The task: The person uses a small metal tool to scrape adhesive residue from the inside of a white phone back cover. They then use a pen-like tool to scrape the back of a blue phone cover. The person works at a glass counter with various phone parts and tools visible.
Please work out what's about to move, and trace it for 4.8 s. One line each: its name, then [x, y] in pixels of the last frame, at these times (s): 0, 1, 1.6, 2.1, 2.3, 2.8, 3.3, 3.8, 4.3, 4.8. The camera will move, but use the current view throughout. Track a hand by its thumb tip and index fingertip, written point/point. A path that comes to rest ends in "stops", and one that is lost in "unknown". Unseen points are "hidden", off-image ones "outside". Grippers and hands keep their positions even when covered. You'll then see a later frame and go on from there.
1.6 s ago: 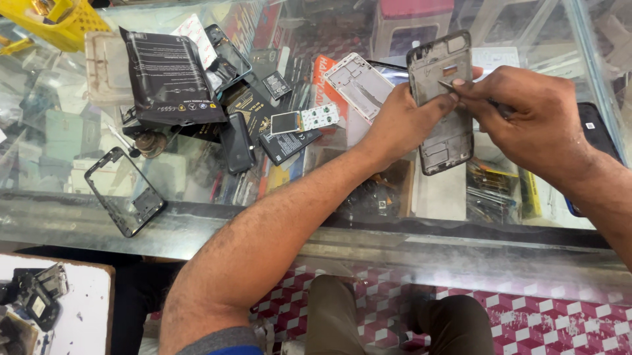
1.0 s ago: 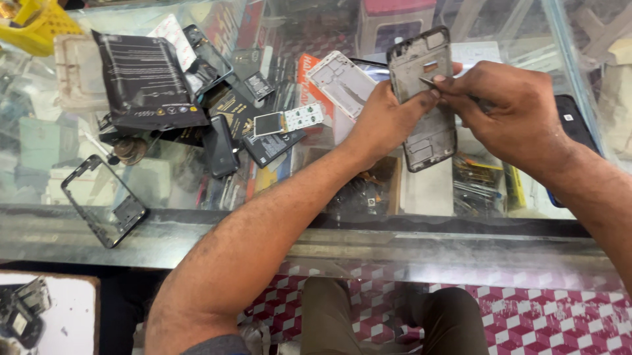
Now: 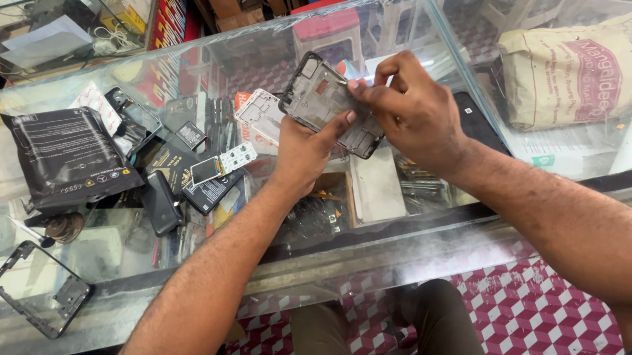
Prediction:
grey-white phone housing with dark rim: [334, 106] [329, 103] [330, 102] [318, 103] [312, 108] [319, 119] [324, 120] [323, 126] stops
pen-like metal scraping tool: [361, 87] [355, 101] [370, 98] [351, 127] [348, 124] [355, 121] [360, 123] [361, 128] [357, 136] [354, 143]
left hand: [351, 117]/[347, 102] [345, 111]/[343, 85] [345, 121]/[344, 114] [282, 89]/[339, 78] [267, 85]/[337, 76] [305, 80]/[328, 96] [318, 87]/[323, 95] [320, 89]/[310, 78] [324, 89]/[312, 83] [323, 92]/[317, 80]
right hand: [365, 102]/[349, 91] [367, 103]/[349, 91] [364, 105]/[353, 92] [352, 137]/[346, 130] [350, 135]/[345, 131] [351, 143]/[343, 135] [360, 141]/[346, 138] [359, 138]/[346, 138] [355, 142]/[345, 143] [352, 150]/[337, 150]

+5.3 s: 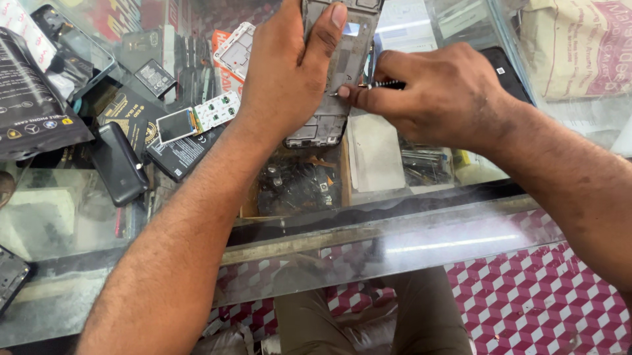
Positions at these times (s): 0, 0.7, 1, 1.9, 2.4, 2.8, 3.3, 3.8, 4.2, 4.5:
pen-like metal scraping tool: [371, 86] [367, 92] [367, 88] [366, 86] [367, 91] [373, 80] [370, 88] [362, 100] [366, 90] [362, 97]
left hand: [340, 14]/[326, 7] [340, 9]/outside [336, 9]/[325, 0] [332, 7]/[322, 1] [331, 6]/[326, 1] [331, 9]/[325, 7] stops
right hand: [375, 97]/[340, 97] [363, 99]/[337, 97] [365, 96]/[338, 92] [362, 99]/[335, 94] [361, 102]/[334, 97] [366, 97]/[333, 88] [362, 103]/[333, 96] stops

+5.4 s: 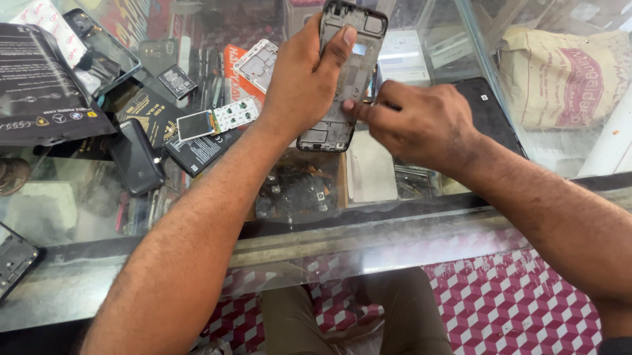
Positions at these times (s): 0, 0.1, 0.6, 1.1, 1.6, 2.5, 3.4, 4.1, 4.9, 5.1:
left hand: [352, 28]/[346, 28] [351, 32]/[343, 32] [348, 30]/[342, 33] stops

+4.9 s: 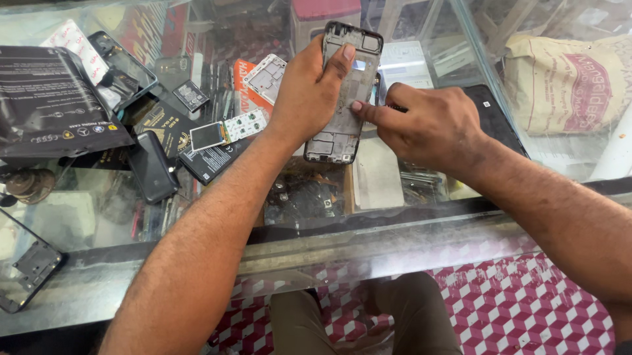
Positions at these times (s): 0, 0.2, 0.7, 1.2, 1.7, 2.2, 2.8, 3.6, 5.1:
grey-white phone housing with dark rim: [343, 93] [342, 96] [344, 95] [343, 94] [343, 98] [358, 101] [387, 95] [421, 118] [399, 152]
pen-like metal scraping tool: [386, 106] [379, 114] [379, 117] [378, 117] [390, 98] [415, 75] [398, 90] [403, 95] hidden
blue phone cover with black inside: [491, 122] [491, 122] [491, 122] [491, 122] [491, 122] [491, 122] [491, 122] [491, 122] [485, 138]
left hand: [348, 49]/[345, 55] [351, 50]/[347, 51] [352, 51]/[346, 53] [350, 51]/[345, 54] [354, 50]/[349, 55] [353, 57]/[356, 46] [350, 60]/[367, 71] [377, 110]/[381, 91] [365, 150]/[353, 135]
right hand: [369, 124]/[351, 116] [373, 127]/[348, 117] [371, 130]/[350, 124] [370, 132]/[349, 124] [379, 101]/[364, 94] [383, 89]/[392, 53] [378, 101]/[388, 71] [388, 99]/[404, 82] [453, 102]/[479, 96]

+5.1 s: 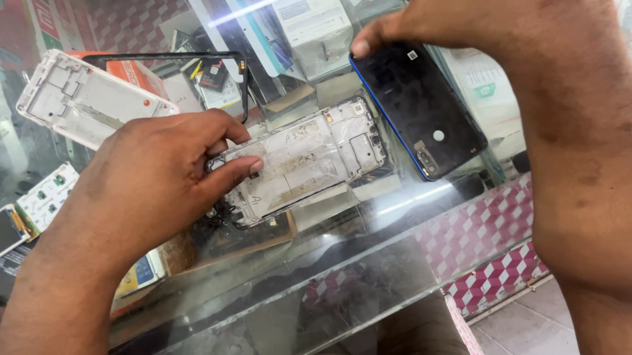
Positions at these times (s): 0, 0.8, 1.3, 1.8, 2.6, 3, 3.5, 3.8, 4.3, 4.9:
grey-white phone housing with dark rim: [301, 160] [271, 146] [207, 200] stops
pen-like metal scraping tool: hidden hidden outside outside [231, 105] [226, 119] [223, 116] [220, 118] [214, 119] [212, 121]
blue phone cover with black inside: [419, 106] [355, 89] [284, 69] [258, 94] [100, 81] [91, 95] [89, 91] [95, 90] [101, 91] [100, 90]
left hand: [256, 164]/[236, 140] [235, 134]/[206, 133] [253, 101]/[249, 115] [226, 89]/[254, 87] [12, 35]/[95, 14] outside/[113, 33] outside/[136, 38] outside/[153, 48] [1, 43]/[152, 37] [17, 34]/[146, 33]

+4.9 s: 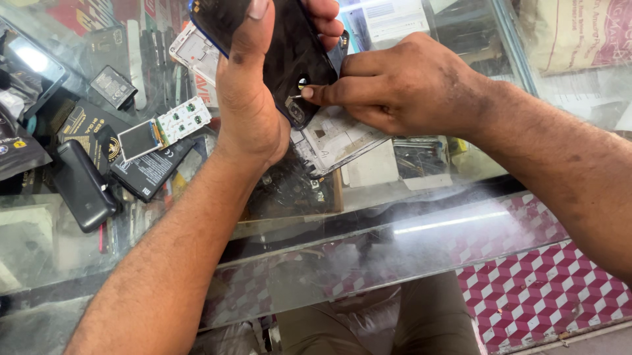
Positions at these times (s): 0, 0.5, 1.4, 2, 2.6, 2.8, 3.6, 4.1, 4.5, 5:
blue phone cover with black inside: [281, 47] [282, 47] [286, 50] [279, 50] [268, 47] [268, 47] [266, 41] stops
left hand: [254, 3]/[308, 17] [252, 7]/[308, 19] [246, 3]/[312, 28] [239, 11]/[310, 30] outside/[296, 27] outside/[290, 20] outside outside outside outside
right hand: [340, 104]/[313, 101] [342, 100]/[307, 98] [342, 111]/[303, 111] [345, 110]/[333, 98] [343, 118]/[324, 93] [346, 122]/[324, 91] [356, 120]/[323, 88] [355, 118]/[323, 89] [349, 120]/[322, 88] [338, 112]/[326, 90]

